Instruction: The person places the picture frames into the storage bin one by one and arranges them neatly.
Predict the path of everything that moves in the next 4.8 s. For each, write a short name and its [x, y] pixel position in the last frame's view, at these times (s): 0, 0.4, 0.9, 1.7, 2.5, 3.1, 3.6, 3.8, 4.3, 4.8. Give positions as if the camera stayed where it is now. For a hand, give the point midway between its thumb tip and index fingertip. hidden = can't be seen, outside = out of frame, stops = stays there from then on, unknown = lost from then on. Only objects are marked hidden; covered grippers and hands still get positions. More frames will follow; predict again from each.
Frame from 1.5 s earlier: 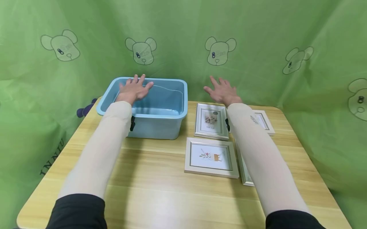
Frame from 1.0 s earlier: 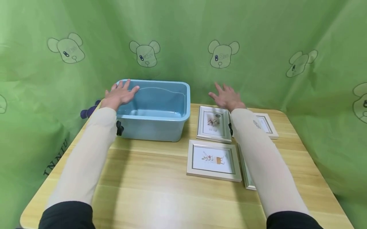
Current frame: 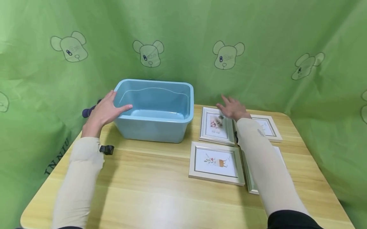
left hand: [133, 97] [128, 102] [125, 105] stops
right hand: [227, 99] [228, 103] [230, 107] [230, 110] [229, 112] [229, 113] [231, 112] [231, 111] [232, 109] [232, 107]

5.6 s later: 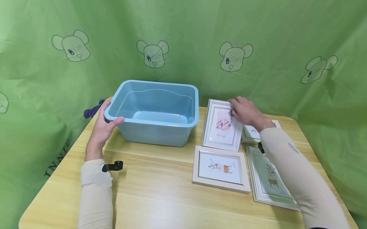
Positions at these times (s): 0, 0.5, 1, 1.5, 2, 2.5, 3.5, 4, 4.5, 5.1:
white picture frame with pink flower print: [223, 125] [224, 125] [225, 126] [226, 128] [226, 130] [230, 126] [234, 111] [236, 97] [233, 86] [223, 79]
right hand: [238, 105] [238, 106] [237, 107] [235, 111] [236, 118] [238, 112] [245, 89] [253, 71] [256, 61] [247, 55]

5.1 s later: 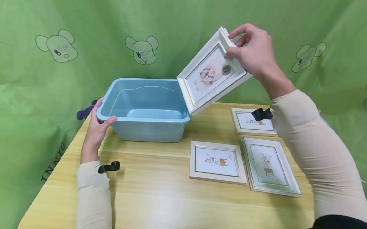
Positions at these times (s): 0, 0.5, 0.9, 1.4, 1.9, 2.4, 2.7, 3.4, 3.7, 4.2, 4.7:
white picture frame with pink flower print: [213, 73] [201, 76] [194, 80] [188, 88] [185, 94] [183, 98] [182, 100] [183, 103] stops
right hand: [236, 47] [223, 51] [213, 57] [202, 67] [199, 75] [195, 81] [193, 85] [192, 89] stops

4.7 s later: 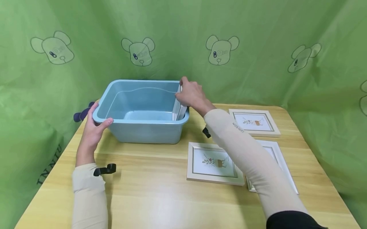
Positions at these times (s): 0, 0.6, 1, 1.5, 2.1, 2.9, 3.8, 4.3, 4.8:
right hand: [188, 89] [191, 84] [199, 83] [213, 84] [228, 89] [244, 96] [263, 102] [258, 104] [262, 106]

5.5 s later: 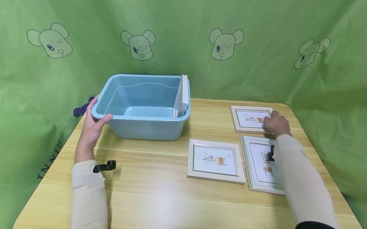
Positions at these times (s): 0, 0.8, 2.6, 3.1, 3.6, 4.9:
beige picture frame with deer print: [255, 120] [255, 119] hidden [253, 111] [247, 110] [239, 99]
right hand: [278, 114] [282, 123] unknown

